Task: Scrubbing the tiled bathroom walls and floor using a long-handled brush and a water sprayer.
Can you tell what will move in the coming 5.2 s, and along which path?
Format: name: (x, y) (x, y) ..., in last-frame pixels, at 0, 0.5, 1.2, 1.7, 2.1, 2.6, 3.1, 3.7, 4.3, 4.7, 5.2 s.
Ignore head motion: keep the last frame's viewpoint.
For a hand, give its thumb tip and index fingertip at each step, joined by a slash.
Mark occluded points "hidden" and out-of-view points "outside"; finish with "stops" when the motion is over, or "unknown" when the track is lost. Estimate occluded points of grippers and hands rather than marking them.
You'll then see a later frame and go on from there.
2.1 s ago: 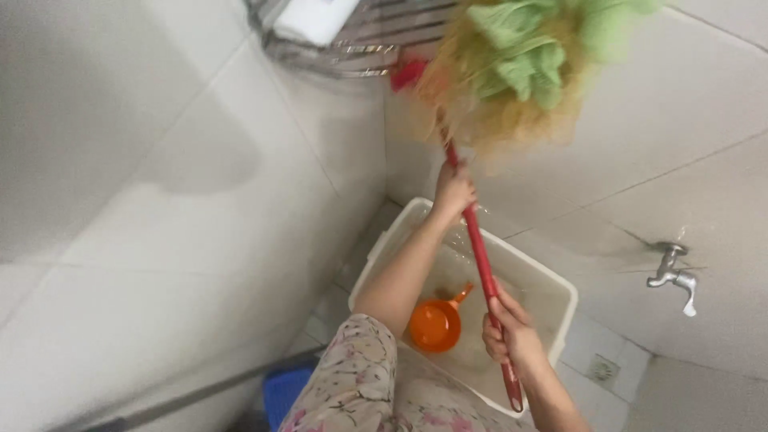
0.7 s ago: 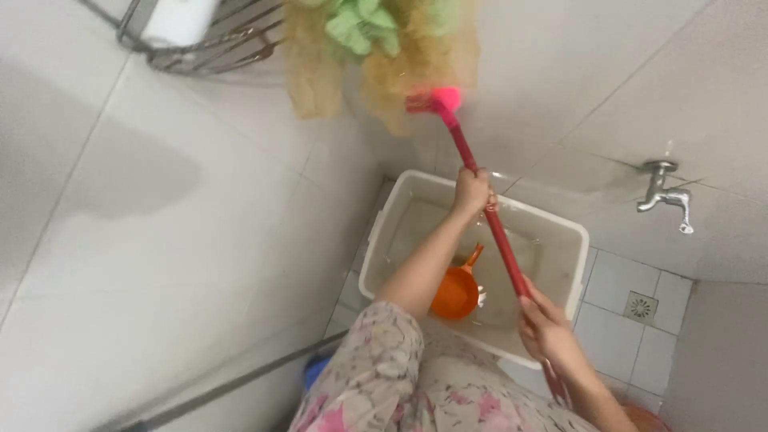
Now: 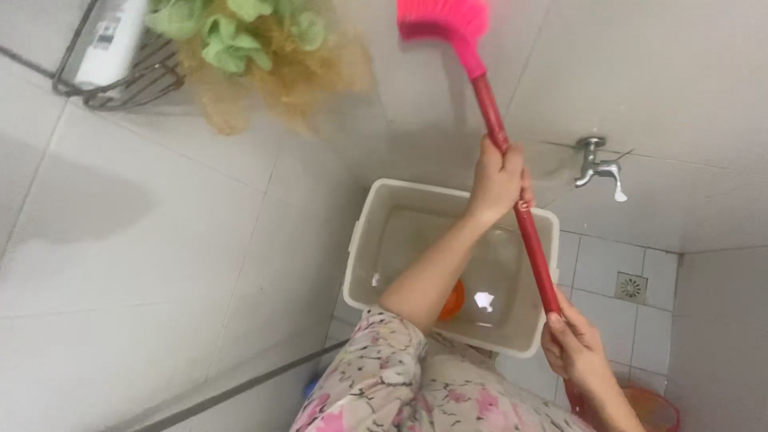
pink brush with long red handle: (521, 206) (527, 219) (538, 240) (554, 243) (579, 226) (478, 229) (455, 215) (383, 199) (365, 179) (426, 199) (434, 212)
left hand: (510, 149)/(504, 154) (515, 170)/(513, 172) (533, 187)/(531, 192) (548, 196)/(545, 195) (578, 190)/(566, 178) (463, 172)/(463, 180) (451, 184)/(445, 177) (378, 171)/(373, 170) (358, 158)/(348, 152) (419, 179)/(398, 163) (425, 183)/(404, 170)
right hand: (546, 313)/(541, 286) (564, 325)/(560, 299) (571, 330)/(567, 308) (585, 337)/(587, 317) (602, 351)/(605, 326) (501, 276)/(496, 264) (487, 280)/(473, 267) (419, 234)/(418, 247) (403, 220)/(402, 229) (462, 251)/(454, 245) (459, 254)/(451, 251)

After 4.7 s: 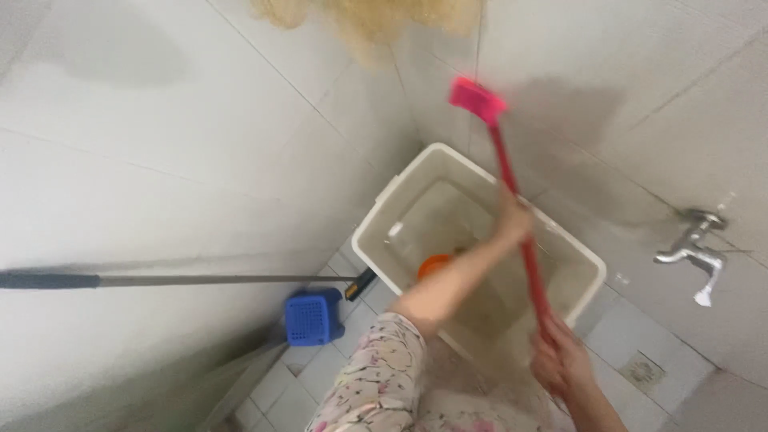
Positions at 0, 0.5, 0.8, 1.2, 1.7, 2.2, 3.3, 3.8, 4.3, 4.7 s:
pink brush with long red handle: (526, 238) (527, 254) (484, 221) (583, 306) (512, 235) (523, 247) (623, 347) (593, 328) (598, 323) (672, 400)
left hand: (525, 208)/(506, 178) (525, 213)/(504, 184) (480, 181)/(468, 166) (582, 282)/(559, 245) (519, 213)/(506, 192) (526, 221)/(504, 194) (631, 327)/(606, 285) (602, 305)/(587, 275) (612, 307)/(597, 273) (692, 371)/(675, 343)
right hand: (551, 321)/(539, 304) (548, 325)/(534, 311) (515, 290)/(507, 276) (613, 405)/(599, 382) (550, 314)/(537, 299) (568, 329)/(554, 309) outside (618, 430)/(610, 412) outside/(628, 414) outside

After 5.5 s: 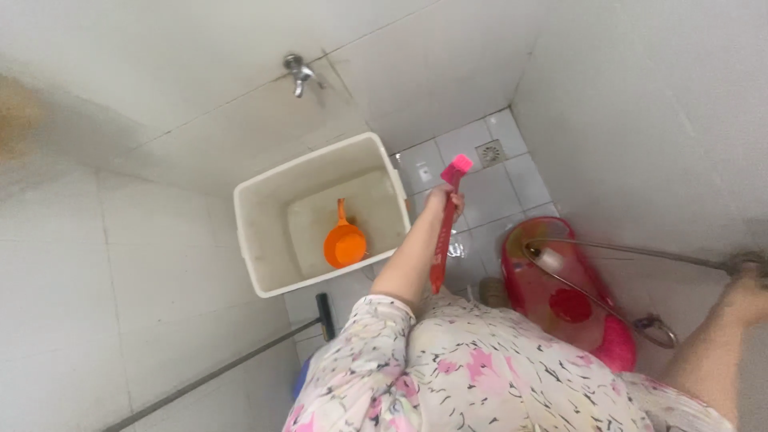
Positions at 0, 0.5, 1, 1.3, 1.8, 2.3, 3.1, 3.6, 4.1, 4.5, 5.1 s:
pink brush with long red handle: (448, 221) (449, 241) (431, 265) (430, 259) (439, 251) (436, 251) (448, 241) (448, 241) (451, 234) (446, 241) (445, 232)
metal water sprayer with hose: (746, 264) (653, 208) (506, 121) (493, 108) (432, 106) (369, 115) (491, 46) (519, 67) (477, 88) (610, 140) (726, 204)
left hand: (459, 182)/(460, 187) (463, 201)/(466, 206) (433, 226)/(435, 230) (430, 220)/(433, 225) (438, 211)/(440, 218) (433, 212)/(437, 218) (447, 199)/(451, 203) (447, 198)/(451, 203) (452, 194)/(454, 199) (456, 196)/(454, 204) (465, 194)/(473, 197)
right hand: (756, 261)/(762, 256) (634, 211)/(636, 205) (499, 129)/(502, 135) (488, 119)/(488, 127) (430, 116)/(433, 124) (368, 125)/(374, 133) (489, 65)/(484, 73) (514, 82)/(523, 90) (474, 98)/(482, 104) (603, 142)/(602, 149) (702, 216)/(700, 210)

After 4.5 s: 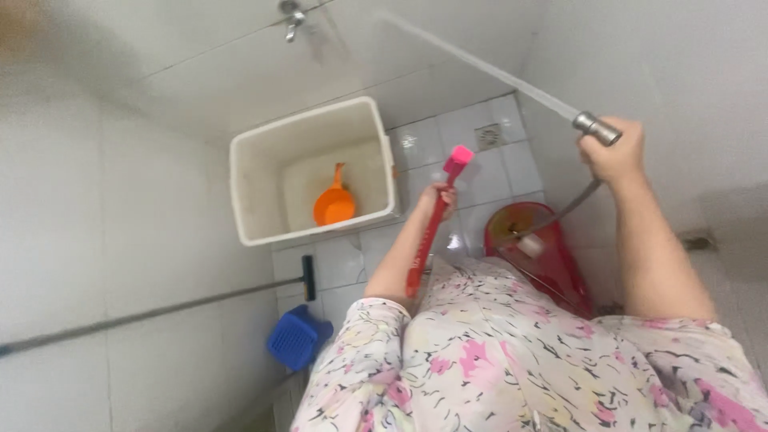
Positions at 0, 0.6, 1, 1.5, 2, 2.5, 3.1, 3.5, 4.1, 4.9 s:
pink brush with long red handle: (434, 221) (434, 212) (417, 220) (400, 175) (331, 97) (346, 132) (342, 134) (338, 127) (324, 91) (322, 61)
metal water sprayer with hose: (599, 132) (700, 209) (654, 233) hidden hidden hidden hidden hidden hidden hidden
left hand: (450, 178)/(447, 186) (459, 177)/(466, 181) (437, 179)/(439, 183) (404, 171)/(388, 159) (340, 158)/(354, 171) (356, 164)/(374, 181) (345, 169)/(357, 182) (349, 171)/(358, 187) (354, 177)/(363, 183) (347, 145)/(354, 157)
right hand: (591, 134)/(590, 141) (676, 218)/(675, 213) (597, 248)/(640, 244) (398, 136)/(395, 143) (321, 60)/(320, 78) (329, 100)/(334, 120) (334, 104)/(335, 123) (328, 100)/(329, 119) (307, 76)/(310, 96) (309, 65)/(315, 86)

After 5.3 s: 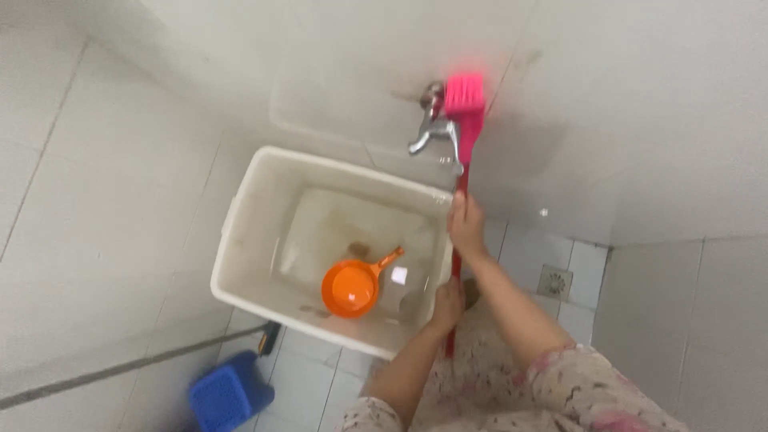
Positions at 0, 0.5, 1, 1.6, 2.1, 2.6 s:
pink brush with long red handle: (460, 210) (518, 206) (483, 163) (410, 175) (411, 152) (414, 189)
left hand: (454, 276)/(459, 294) (517, 285)/(534, 321) (518, 229)/(558, 250) (401, 249)/(406, 255) (400, 248)/(399, 246) (398, 256)/(397, 255)
right hand: (459, 195)/(451, 210) (509, 174)/(504, 194) (455, 121)/(465, 138) (407, 159)/(399, 179) (413, 153)/(402, 176) (413, 169)/(405, 187)

